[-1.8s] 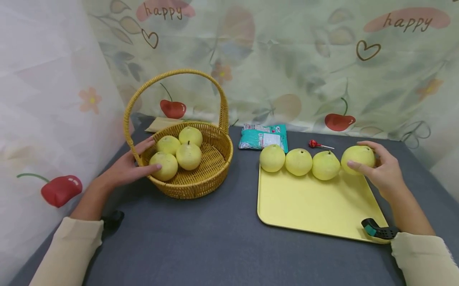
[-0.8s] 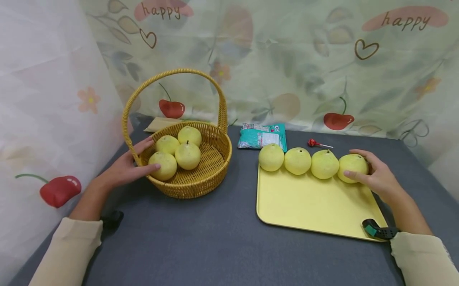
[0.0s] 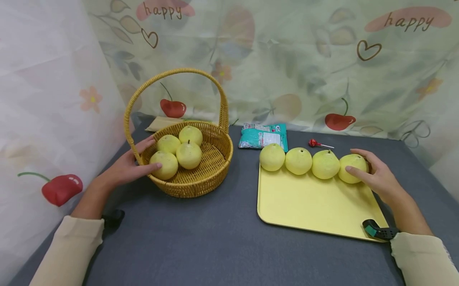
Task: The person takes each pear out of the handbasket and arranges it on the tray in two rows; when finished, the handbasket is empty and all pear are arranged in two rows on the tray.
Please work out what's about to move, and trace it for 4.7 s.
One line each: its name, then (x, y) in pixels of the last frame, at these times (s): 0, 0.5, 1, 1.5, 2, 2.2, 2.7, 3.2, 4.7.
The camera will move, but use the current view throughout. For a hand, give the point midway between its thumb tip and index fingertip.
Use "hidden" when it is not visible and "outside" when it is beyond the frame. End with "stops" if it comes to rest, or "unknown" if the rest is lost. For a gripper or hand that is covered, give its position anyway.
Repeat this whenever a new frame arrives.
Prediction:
yellow-green pear: (189, 155) (189, 155) (189, 155) (189, 155) (189, 155) (189, 158) (189, 160) (189, 159) (202, 147)
right hand: (345, 158) (342, 152) (307, 143) (236, 136) (186, 149) (188, 153) (189, 158) (185, 148) (200, 140)

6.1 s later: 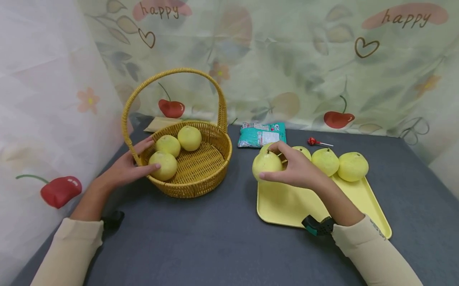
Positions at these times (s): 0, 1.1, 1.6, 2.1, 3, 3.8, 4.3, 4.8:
yellow-green pear: (268, 168) (275, 182) stops
right hand: (263, 163) (274, 179) (276, 175) (275, 173) (194, 152) (169, 167) (166, 168) (170, 164)

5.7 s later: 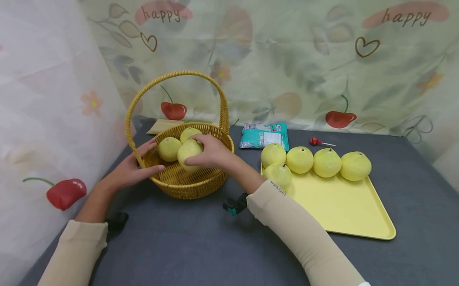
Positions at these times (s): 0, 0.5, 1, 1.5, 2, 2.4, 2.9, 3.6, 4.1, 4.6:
yellow-green pear: (191, 155) (205, 148) (226, 140) (257, 140) (285, 141) (306, 150) (310, 166) (305, 180) stops
right hand: (189, 151) (202, 141) (221, 134) (251, 133) (278, 135) (299, 143) (302, 161) (297, 177) stops

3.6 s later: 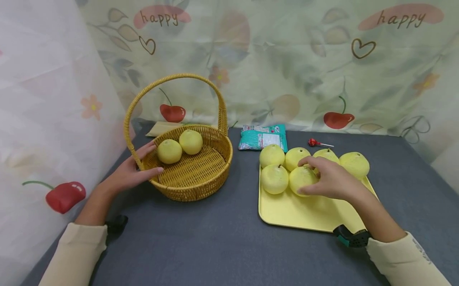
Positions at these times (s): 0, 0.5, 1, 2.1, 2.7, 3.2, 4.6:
yellow-green pear: (191, 142) (191, 142) (191, 142) (191, 142) (191, 142) (191, 142) (189, 157)
right hand: (295, 178) (296, 178) (297, 178) (296, 143) (212, 134) (198, 141) (187, 156)

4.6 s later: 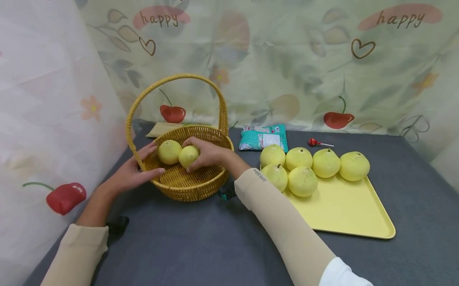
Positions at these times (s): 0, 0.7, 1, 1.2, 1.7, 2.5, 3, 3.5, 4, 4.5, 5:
yellow-green pear: (190, 157) (191, 144) (193, 142) (194, 140) (199, 135) (208, 137) (236, 151) (265, 156) (310, 160) (333, 166) (336, 173)
right hand: (188, 157) (192, 141) (192, 138) (192, 134) (195, 128) (203, 130) (230, 143) (260, 148) (303, 151) (325, 158) (326, 163)

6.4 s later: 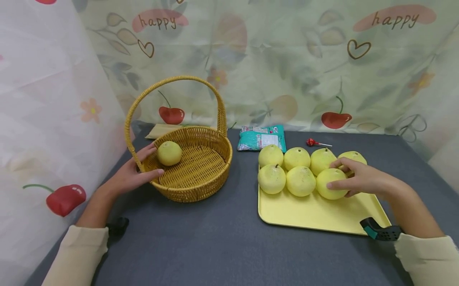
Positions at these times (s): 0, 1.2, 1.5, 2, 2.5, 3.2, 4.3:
yellow-green pear: (169, 153) (169, 153) (169, 153) (169, 153) (169, 153) (165, 161) (169, 174)
right hand: (324, 176) (301, 136) (261, 126) (203, 135) (182, 152) (175, 158) (171, 175)

